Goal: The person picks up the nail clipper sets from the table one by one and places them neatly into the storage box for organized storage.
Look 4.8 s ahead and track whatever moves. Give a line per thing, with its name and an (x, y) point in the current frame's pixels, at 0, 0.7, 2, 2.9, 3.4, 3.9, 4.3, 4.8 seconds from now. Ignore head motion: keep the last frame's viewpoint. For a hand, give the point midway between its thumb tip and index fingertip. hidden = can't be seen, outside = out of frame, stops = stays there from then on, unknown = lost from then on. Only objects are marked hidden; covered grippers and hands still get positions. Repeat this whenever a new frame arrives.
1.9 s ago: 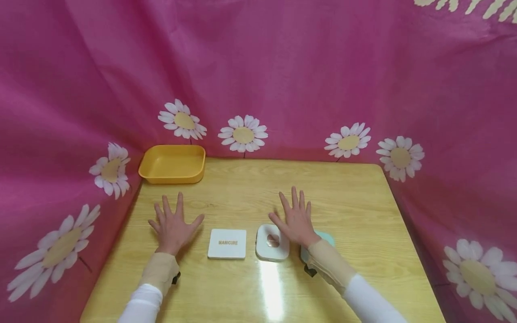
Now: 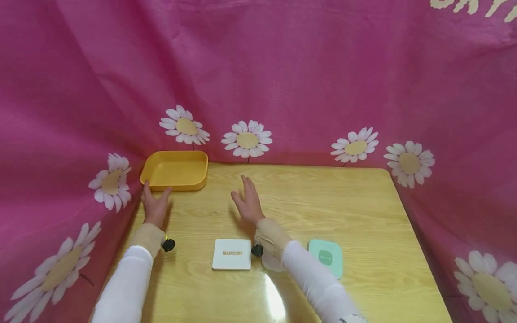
yellow plastic storage box: (174, 170) (174, 170) (177, 168) (181, 171) (185, 171) (190, 173) (197, 174) (201, 175)
left hand: (166, 182) (159, 179) (157, 177) (160, 179) (166, 179) (169, 181) (176, 181) (180, 182)
right hand: (242, 183) (224, 180) (209, 169) (217, 172) (221, 174) unknown

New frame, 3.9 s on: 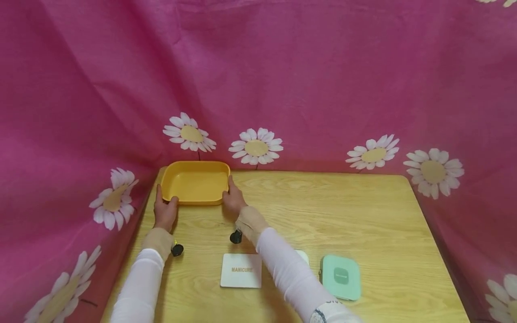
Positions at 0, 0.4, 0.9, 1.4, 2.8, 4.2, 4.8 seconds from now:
yellow plastic storage box: (195, 182) (203, 183) (207, 185) (216, 185) (238, 189) (258, 194) (266, 195)
left hand: (174, 189) (181, 190) (185, 191) (192, 191) (212, 193) (232, 196) (240, 197)

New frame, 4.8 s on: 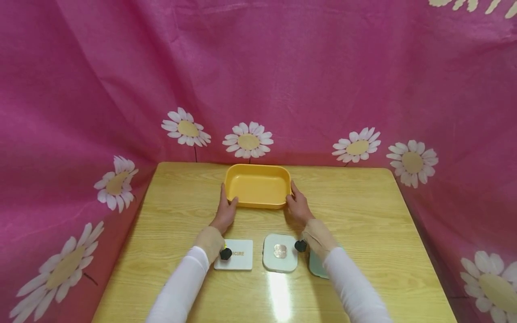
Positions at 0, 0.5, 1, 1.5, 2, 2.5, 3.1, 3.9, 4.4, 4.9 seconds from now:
yellow plastic storage box: (258, 186) (264, 187) (267, 189) (270, 193) stops
left hand: (234, 189) (241, 190) (244, 193) (246, 196) (247, 198) (248, 199) (249, 199) (247, 199) (246, 198) (242, 192)
right hand: (292, 186) (298, 188) (301, 190) (304, 192) stops

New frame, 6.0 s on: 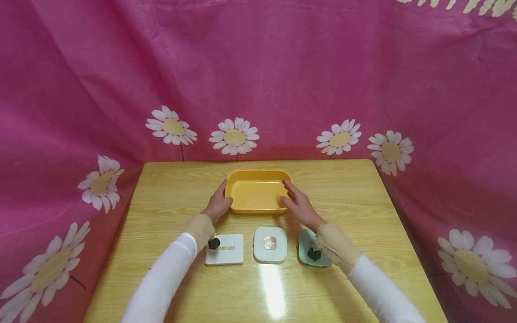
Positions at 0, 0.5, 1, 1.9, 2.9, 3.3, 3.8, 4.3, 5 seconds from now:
white rectangular manicure case: (225, 249) (225, 249) (225, 249) (225, 249) (224, 250) (224, 250) (225, 251) (229, 252) (241, 245)
right hand: (284, 187) (263, 204) (255, 216) (236, 244) (235, 246) (235, 247) (234, 248) (238, 248) (248, 246)

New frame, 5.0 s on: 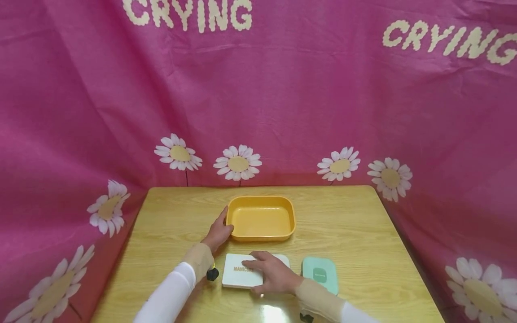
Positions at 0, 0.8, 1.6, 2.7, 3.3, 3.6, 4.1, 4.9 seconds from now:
white rectangular manicure case: (243, 270) (260, 251) (270, 234) (276, 221) (277, 215) (277, 216) (275, 213) (270, 215)
right hand: (251, 271) (267, 253) (277, 237) (282, 223) (281, 217) (281, 217) (279, 214) (273, 219)

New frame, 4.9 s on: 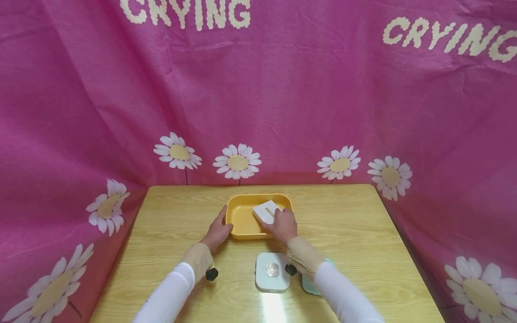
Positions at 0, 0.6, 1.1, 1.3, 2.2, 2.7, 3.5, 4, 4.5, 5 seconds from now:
right hand: (273, 218) (272, 218) (271, 220) (270, 223) (271, 224) (271, 222) (268, 214) (267, 218) (269, 232) (271, 248)

